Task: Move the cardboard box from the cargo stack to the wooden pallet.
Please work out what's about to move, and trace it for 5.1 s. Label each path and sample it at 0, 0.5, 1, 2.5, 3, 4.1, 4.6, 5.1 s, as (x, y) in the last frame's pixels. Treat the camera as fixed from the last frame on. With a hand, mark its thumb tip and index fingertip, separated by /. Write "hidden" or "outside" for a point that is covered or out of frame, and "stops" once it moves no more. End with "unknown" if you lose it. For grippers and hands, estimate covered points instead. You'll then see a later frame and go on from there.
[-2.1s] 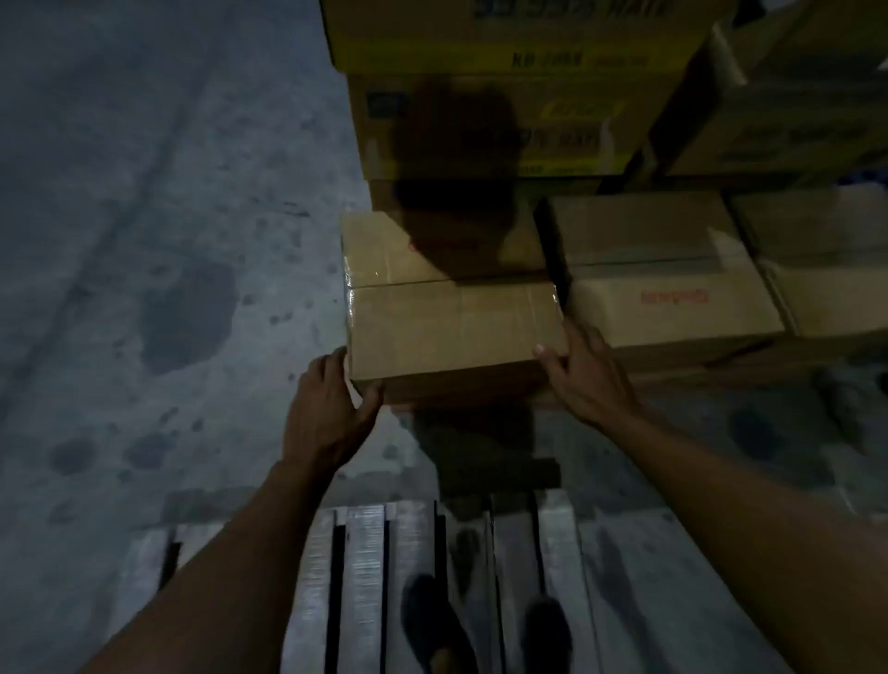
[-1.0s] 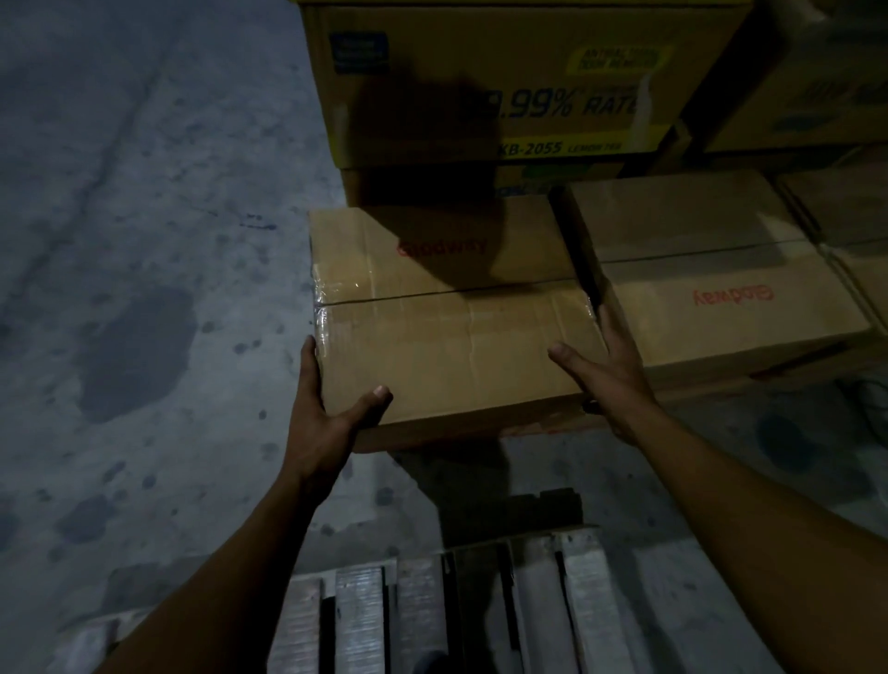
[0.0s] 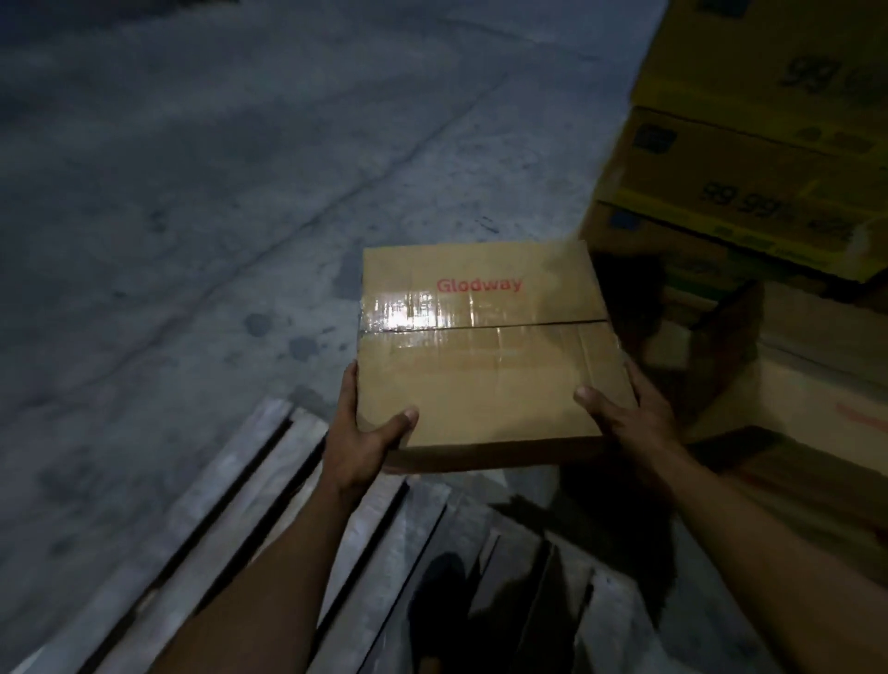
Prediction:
Glodway cardboard box: (486, 347) (129, 527) outside outside outside stops
left hand: (417, 410)/(372, 361) outside outside outside outside (541, 407)/(514, 376) (548, 370)/(528, 356) (553, 374)/(533, 337)
right hand: (578, 383)/(615, 345) (142, 592)/(167, 530) outside outside outside/(255, 665) (642, 432)/(666, 441) (643, 420)/(670, 445) (627, 408)/(653, 420)

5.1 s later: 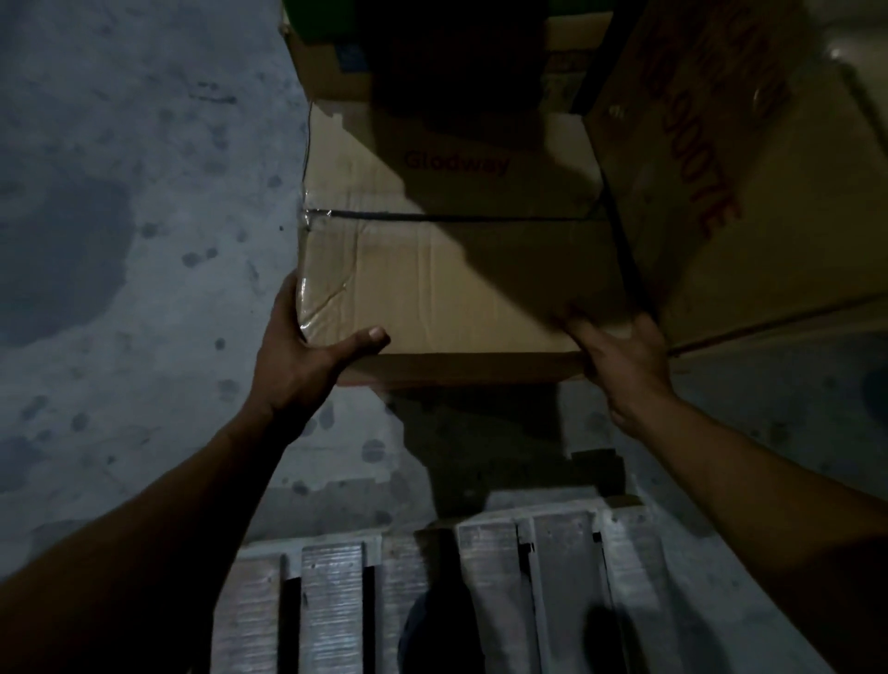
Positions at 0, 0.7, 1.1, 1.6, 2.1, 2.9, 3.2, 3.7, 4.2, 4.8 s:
Glodway cardboard box: (461, 239) (344, 302) outside outside outside outside outside outside stops
left hand: (389, 329)/(319, 265) (310, 517)/(183, 480) outside outside outside outside outside outside outside (405, 397)/(348, 366)
right hand: (554, 309)/(597, 298) (525, 352)/(536, 284) outside/(283, 562) outside outside outside outside outside (527, 569)/(560, 482) (524, 363)/(554, 360)

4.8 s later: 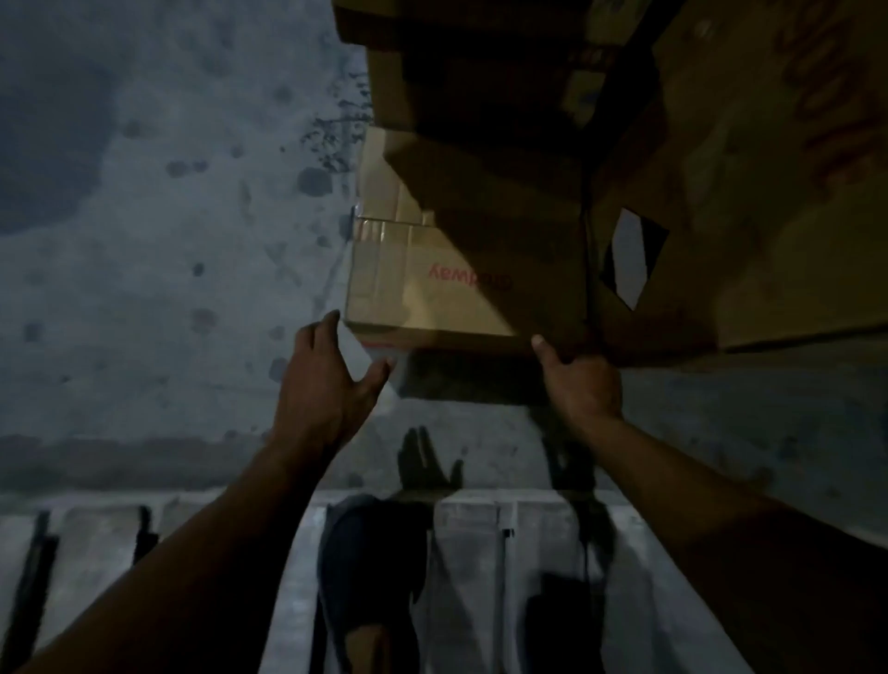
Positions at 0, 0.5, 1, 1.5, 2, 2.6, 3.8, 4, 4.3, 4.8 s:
Glodway cardboard box: (469, 243) (461, 238) (453, 242) (301, 277) outside outside outside stops
left hand: (395, 350)/(332, 304) (394, 300)/(351, 277) (402, 324)/(341, 269) (280, 426)/(188, 385) outside outside outside outside unknown
right hand: (539, 331)/(572, 334) (531, 285)/(565, 309) (505, 320)/(565, 322) (447, 327)/(474, 275) (90, 664)/(98, 502) outside outside/(195, 551) outside/(590, 500) unknown

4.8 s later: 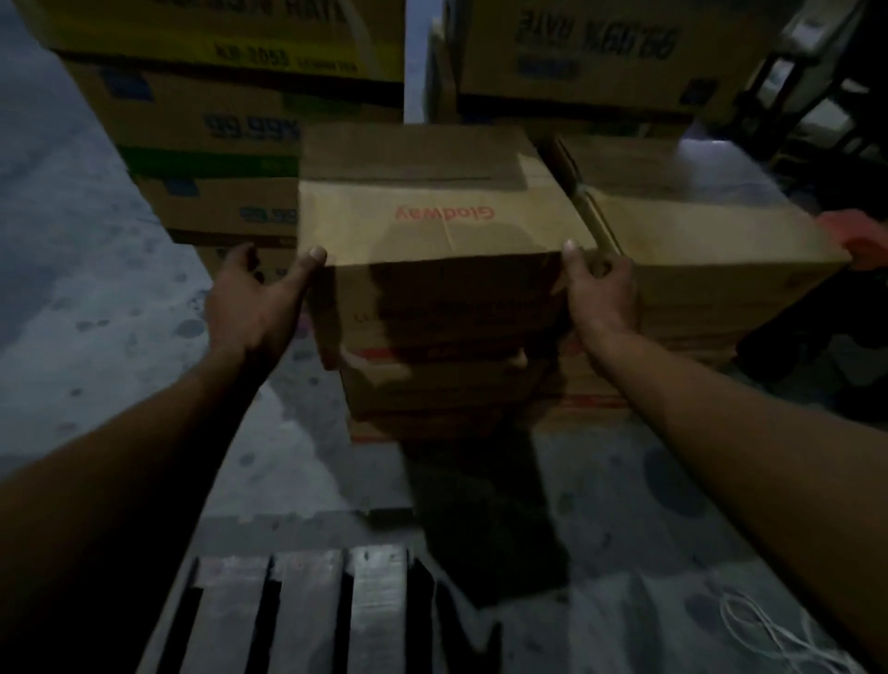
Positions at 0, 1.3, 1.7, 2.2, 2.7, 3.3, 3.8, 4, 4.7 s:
Glodway cardboard box: (441, 229) (333, 318) outside hidden hidden hidden hidden hidden hidden
left hand: (316, 241)/(247, 239) (139, 479)/(64, 420) unknown
right hand: (568, 239)/(592, 255) (482, 349)/(495, 317) outside unknown

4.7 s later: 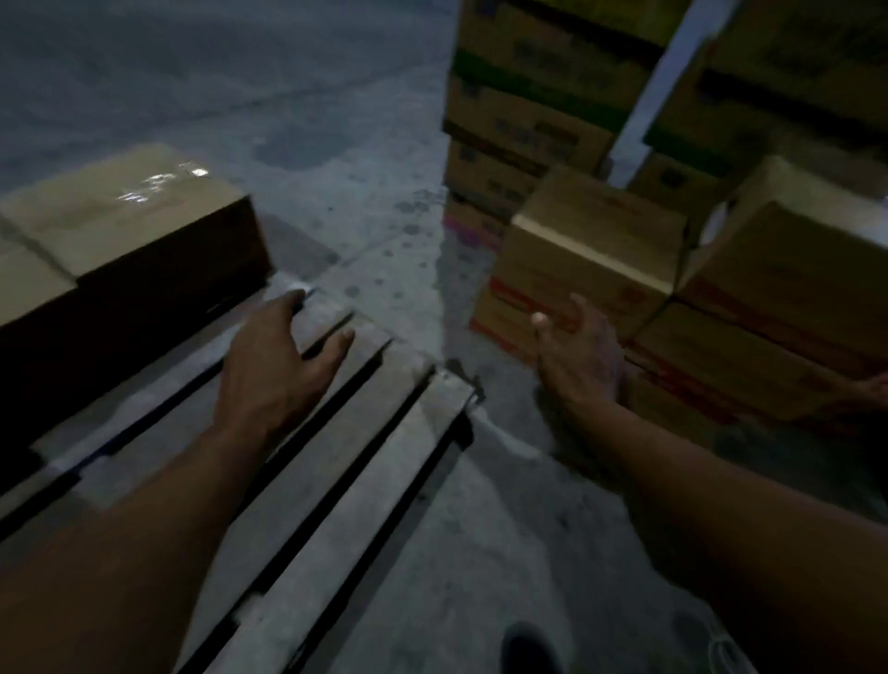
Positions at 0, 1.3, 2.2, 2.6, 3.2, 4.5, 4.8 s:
Glodway cardboard box: (590, 257) (590, 219) (543, 238) (477, 339) outside outside outside
left hand: (350, 329)/(301, 292) (533, 198)/(493, 195) (479, 255)/(438, 249) (399, 399)/(358, 392) outside outside outside
right hand: (540, 308)/(576, 291) (637, 257)/(666, 275) (597, 245)/(601, 238) (538, 325)/(539, 313) (391, 608)/(389, 563) outside outside

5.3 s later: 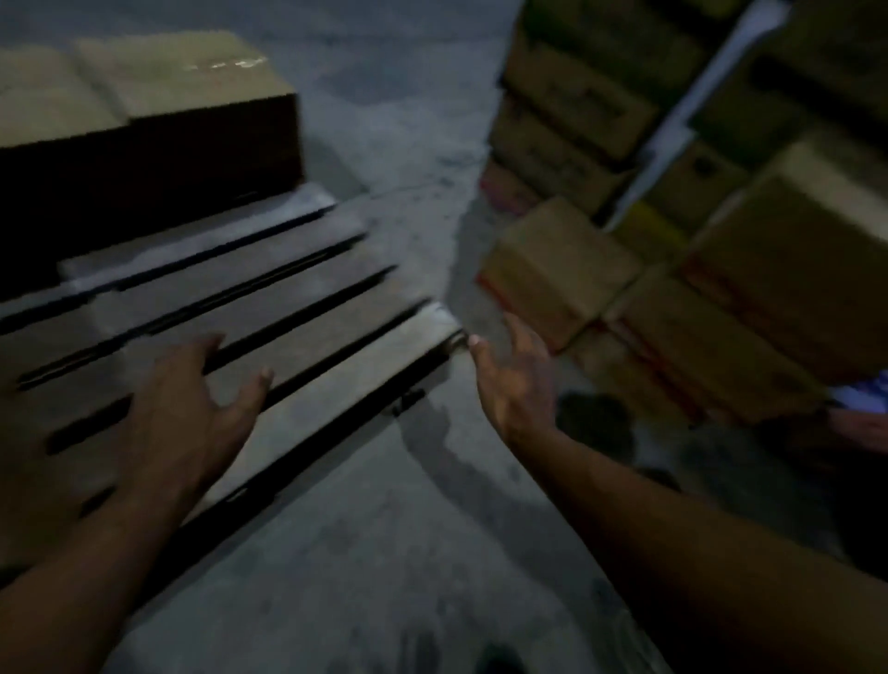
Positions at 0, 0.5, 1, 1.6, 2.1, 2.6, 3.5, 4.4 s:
Glodway cardboard box with faded logo: (798, 257) (798, 257) (826, 270) (821, 277) (792, 258) (638, 157) (190, 241) (128, 250)
left hand: (273, 367)/(223, 337) (855, 157)/(792, 131) (861, 160)/(798, 138) (848, 162)/(821, 160) (832, 203)/(831, 186) (672, 101)/(643, 77) (51, 248)/(22, 229) outside
right hand: (479, 331)/(506, 312) outside outside outside outside (859, 137)/(851, 141) (252, 163)/(270, 152) (170, 204)/(184, 200)

